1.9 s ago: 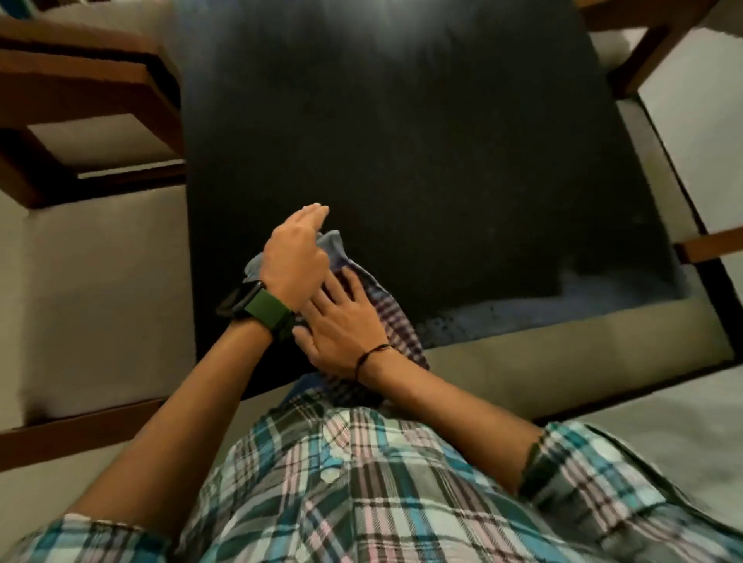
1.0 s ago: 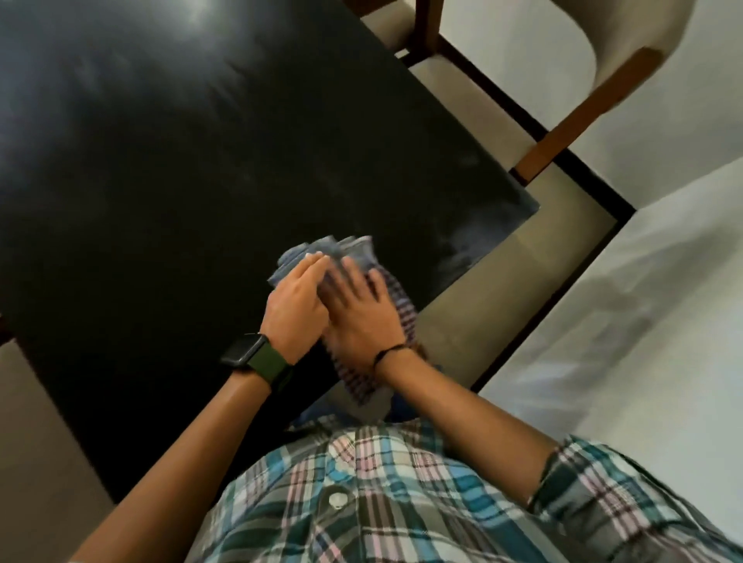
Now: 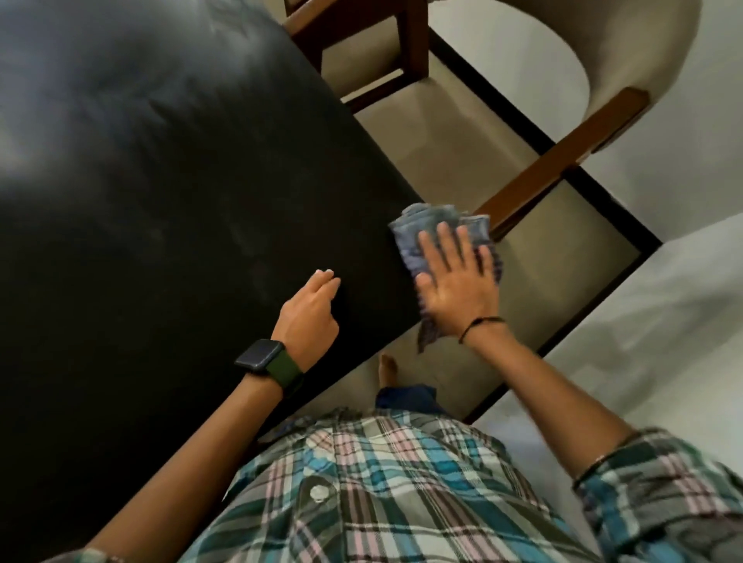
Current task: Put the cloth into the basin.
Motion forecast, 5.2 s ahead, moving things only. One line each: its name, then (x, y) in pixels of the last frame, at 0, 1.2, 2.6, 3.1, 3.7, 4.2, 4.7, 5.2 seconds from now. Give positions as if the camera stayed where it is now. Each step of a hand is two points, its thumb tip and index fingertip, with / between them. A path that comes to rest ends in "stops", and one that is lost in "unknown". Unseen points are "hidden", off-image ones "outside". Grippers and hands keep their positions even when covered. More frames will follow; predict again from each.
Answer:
checkered cloth with blue edge: (448, 261) (406, 276) (109, 374) (242, 214) (102, 181) outside outside outside
left hand: (323, 301)/(337, 267) (266, 319)/(266, 283) unknown
right hand: (421, 275)/(428, 233) (381, 312)/(354, 279) (68, 409)/(36, 379) (194, 206)/(200, 171) (49, 186)/(32, 158) outside outside outside

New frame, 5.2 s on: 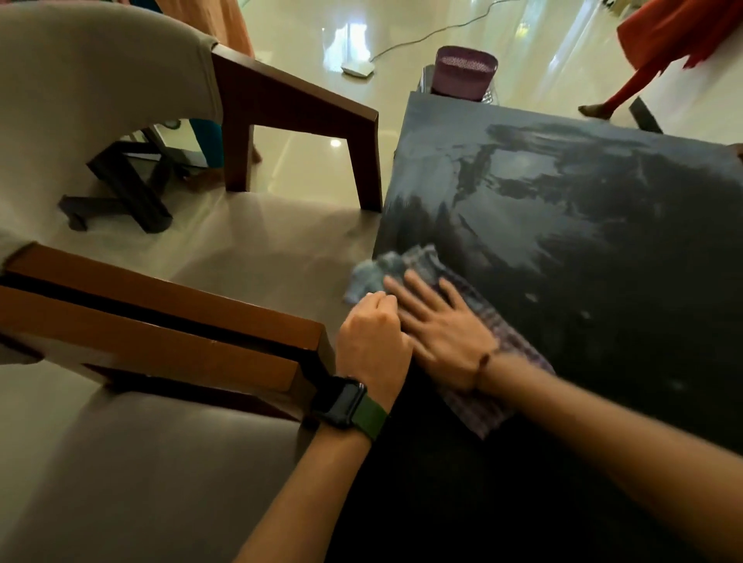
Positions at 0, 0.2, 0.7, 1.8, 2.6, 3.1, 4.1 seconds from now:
checkered cloth with blue edge: (450, 334) (457, 364) (428, 189) (497, 197) (568, 275) (541, 279) (455, 279)
left hand: (389, 333)/(406, 330) (403, 312)/(409, 303) (417, 244)/(412, 215) (437, 231)/(423, 207) (471, 246)/(461, 227) (473, 250)/(461, 227) (406, 230)/(416, 206)
right hand: (396, 331)/(376, 292) (399, 364)/(381, 324) (394, 181)/(393, 156) (465, 176)/(467, 154) (532, 250)/(524, 220) (499, 252)/(492, 221) (408, 266)/(389, 234)

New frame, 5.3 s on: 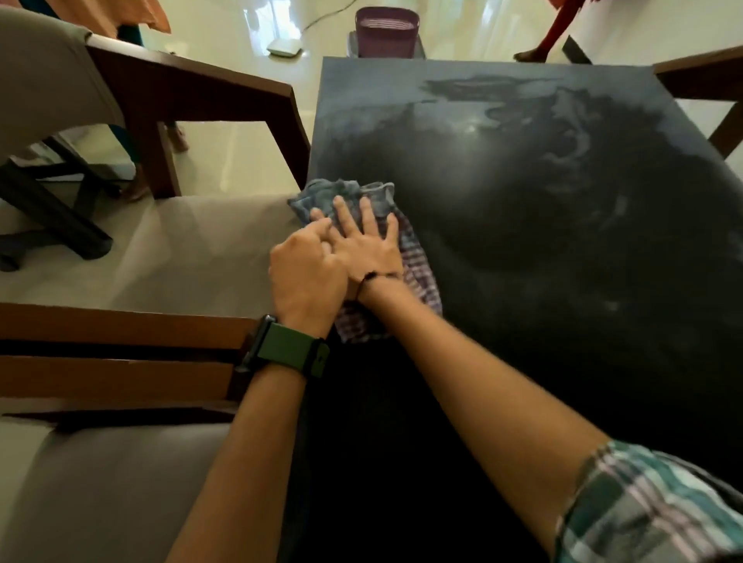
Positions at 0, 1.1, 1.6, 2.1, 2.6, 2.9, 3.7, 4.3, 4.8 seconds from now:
checkered cloth with blue edge: (371, 258) (409, 505) outside outside outside outside outside hidden hidden
left hand: (325, 246)/(332, 214) (440, 308)/(447, 238) (505, 442)/(512, 356) outside/(497, 507) outside outside outside unknown
right hand: (317, 250)/(314, 209) (317, 504)/(318, 441) outside outside outside outside outside unknown

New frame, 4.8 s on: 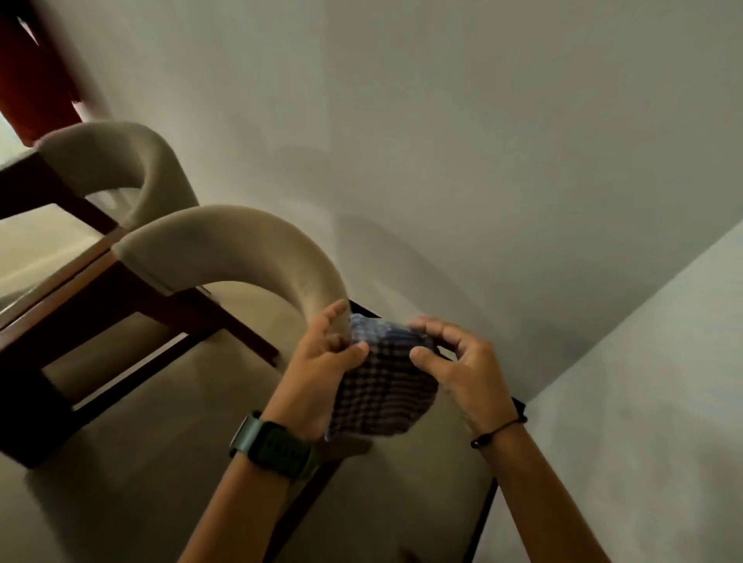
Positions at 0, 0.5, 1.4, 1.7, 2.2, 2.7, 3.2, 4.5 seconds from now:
checkered cloth with blue edge: (383, 377) (392, 219) (275, 115) (212, 92) (105, 73) outside outside outside
left hand: (365, 345)/(359, 306) (372, 197)/(374, 178) (250, 100)/(250, 102) (200, 83)/(187, 79) (86, 72)/(78, 71) outside outside outside
right hand: (405, 352)/(405, 325) (395, 208)/(389, 199) (267, 103)/(254, 107) (203, 80)/(194, 86) (100, 58)/(93, 70) outside outside outside

